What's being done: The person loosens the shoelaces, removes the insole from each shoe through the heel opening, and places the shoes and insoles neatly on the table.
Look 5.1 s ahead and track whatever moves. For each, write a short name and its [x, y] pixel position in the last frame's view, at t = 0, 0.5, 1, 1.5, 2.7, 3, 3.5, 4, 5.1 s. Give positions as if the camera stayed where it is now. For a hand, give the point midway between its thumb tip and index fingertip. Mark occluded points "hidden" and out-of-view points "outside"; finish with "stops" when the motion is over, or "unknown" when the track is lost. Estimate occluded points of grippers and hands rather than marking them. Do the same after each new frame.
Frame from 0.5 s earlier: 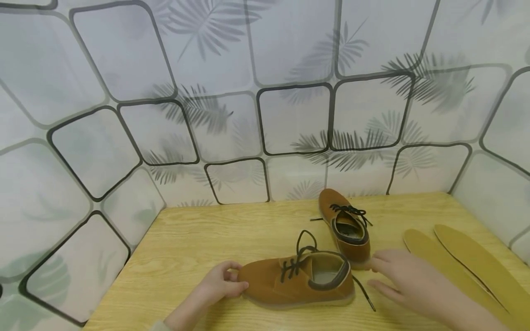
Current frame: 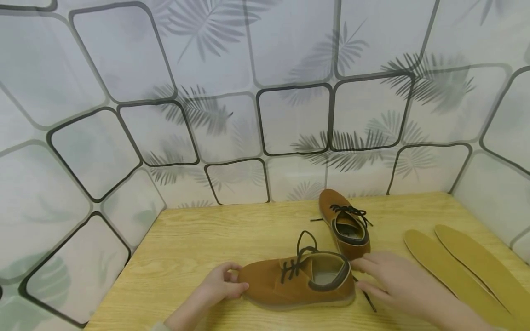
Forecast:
brown lace-up shoe: [296, 280] [296, 280] [296, 280] [296, 281] [293, 274] [292, 266] [292, 248] [290, 239] [296, 226]
left hand: [246, 278] [246, 278] [246, 277] [246, 278] [245, 259] [244, 244] [248, 218] [251, 206] [275, 210]
right hand: [350, 275] [345, 272] [341, 267] [344, 264] [342, 269] [341, 267] [334, 262] [323, 252] [312, 241]

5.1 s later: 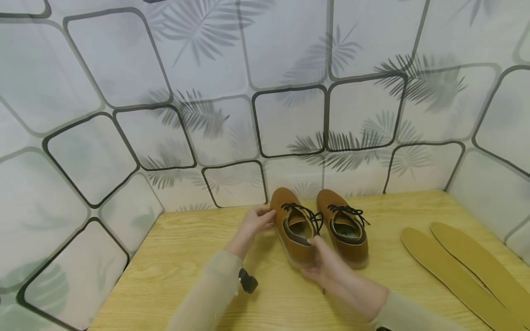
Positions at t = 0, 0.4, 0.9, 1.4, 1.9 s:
left hand: [273, 211] [280, 213] [282, 219] stops

